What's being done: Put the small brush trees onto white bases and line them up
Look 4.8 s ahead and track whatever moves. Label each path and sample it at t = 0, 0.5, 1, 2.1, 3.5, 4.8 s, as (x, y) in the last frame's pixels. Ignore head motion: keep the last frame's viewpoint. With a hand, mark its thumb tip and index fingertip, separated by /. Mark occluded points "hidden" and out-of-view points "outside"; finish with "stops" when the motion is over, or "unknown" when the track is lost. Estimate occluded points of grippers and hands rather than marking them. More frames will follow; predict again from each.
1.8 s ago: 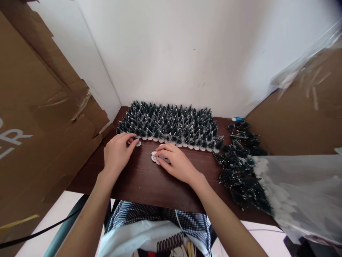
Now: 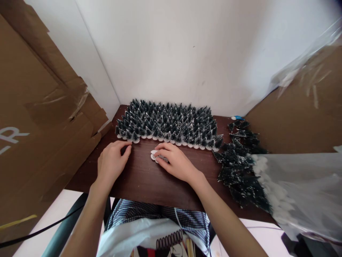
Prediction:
left hand: (130, 146)/(132, 145) (139, 148)/(141, 142) (141, 148)/(143, 144) (208, 163)/(212, 163) (225, 172)/(225, 167) (226, 173)/(228, 168)

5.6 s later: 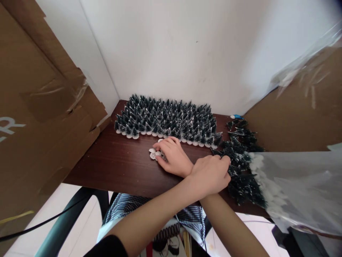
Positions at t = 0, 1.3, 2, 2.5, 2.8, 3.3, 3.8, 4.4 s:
left hand: (224, 170)/(227, 167) (231, 174)/(226, 169) (234, 173)/(223, 171) (232, 172)/(225, 170) (225, 168)/(228, 167) (225, 169)/(229, 167) (227, 171)/(227, 169) (228, 172)/(227, 170)

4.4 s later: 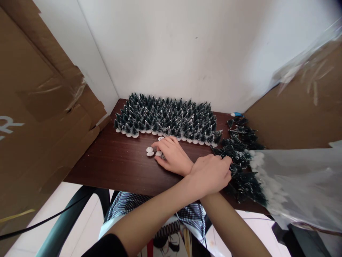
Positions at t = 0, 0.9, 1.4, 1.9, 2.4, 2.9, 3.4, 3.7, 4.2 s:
small green brush tree: hidden hidden hidden hidden hidden (224, 150) (194, 159) (143, 150) (146, 147)
round white base: (158, 153) (159, 154) (159, 153) (158, 154) (158, 153) (158, 152) (160, 147) stops
left hand: (228, 169)/(227, 168) (227, 169)/(226, 167) (228, 169)/(227, 167) (228, 169)/(226, 167) (228, 168)/(226, 165) (219, 165)/(226, 150) (197, 161)/(199, 153) (150, 151)/(150, 143) (146, 150)/(147, 144)
right hand: (157, 155)/(152, 150) (158, 156)/(153, 149) (157, 155)/(153, 148) (157, 156)/(153, 150) (157, 155)/(153, 151) (157, 154)/(152, 149) (161, 151)/(156, 143) (160, 149)/(155, 141) (158, 150)/(154, 142)

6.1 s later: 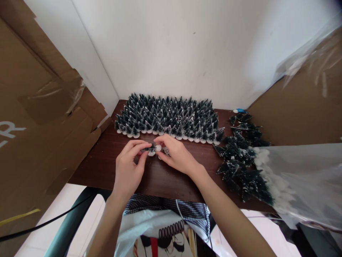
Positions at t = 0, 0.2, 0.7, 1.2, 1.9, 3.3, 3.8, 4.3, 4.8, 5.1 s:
small green brush tree: (149, 148) (149, 149) (150, 147) (154, 138) (149, 143) (148, 141) (148, 140) (143, 140) stops
round white base: (158, 148) (158, 148) (159, 147) (162, 140) (156, 146) (154, 144) (153, 145) (148, 144) (145, 147) (143, 147)
left hand: (146, 150)/(152, 146) (146, 150)/(152, 146) (146, 148)/(153, 144) (151, 141)/(155, 135) (145, 144)/(153, 141) (152, 148)/(145, 126) (155, 149)/(141, 124) (150, 145)/(141, 125) (146, 145)/(148, 129) (146, 144)/(143, 128)
right hand: (159, 151)/(154, 145) (159, 151)/(154, 144) (160, 151)/(154, 143) (161, 144)/(164, 132) (156, 149)/(158, 136) (157, 147)/(165, 131) (158, 148)/(164, 136) (157, 150)/(158, 140) (159, 149)/(156, 144) (160, 149)/(155, 146)

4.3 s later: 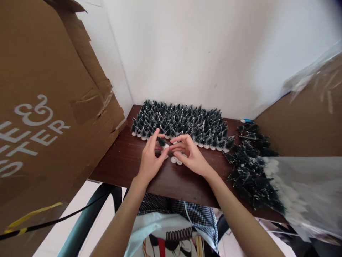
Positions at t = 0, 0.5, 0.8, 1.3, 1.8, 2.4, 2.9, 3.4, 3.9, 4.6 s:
small green brush tree: (161, 143) (160, 145) (158, 144) (158, 143) (157, 139) (156, 137) stops
round white base: (166, 146) (161, 149) (160, 149) (158, 146) (157, 143) (157, 142) stops
left hand: (166, 148)/(160, 128) (160, 148)/(164, 133) (161, 147)/(160, 132) (160, 145)/(159, 140) (157, 143)/(157, 136) (154, 145)/(155, 144) (157, 145)/(157, 145) (157, 145)/(159, 144) (164, 147)/(164, 144) (164, 149)/(166, 145)
right hand: (174, 153)/(175, 143) (175, 152)/(172, 146) (176, 152)/(171, 149) (175, 152)/(171, 153) (175, 153)/(170, 153) (175, 153)/(170, 154) (175, 154)/(170, 155) (175, 154)/(170, 155) (176, 152)/(170, 150) (176, 154)/(168, 150)

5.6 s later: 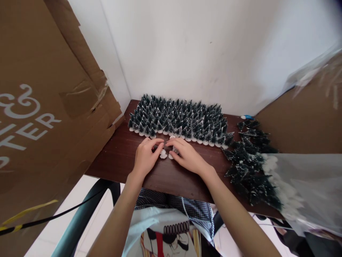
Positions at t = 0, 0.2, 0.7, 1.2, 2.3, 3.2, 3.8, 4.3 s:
bunch of green brush trees: (263, 191) (263, 191) (263, 191) (263, 191) (263, 191) (273, 192) (280, 190) (284, 193)
left hand: (161, 144)/(164, 142) (164, 143)/(166, 140) (166, 146)/(169, 138) (198, 152)/(207, 149) (262, 212)/(289, 209) (273, 199)/(286, 208) (272, 195)/(292, 205) (281, 188)/(300, 192)

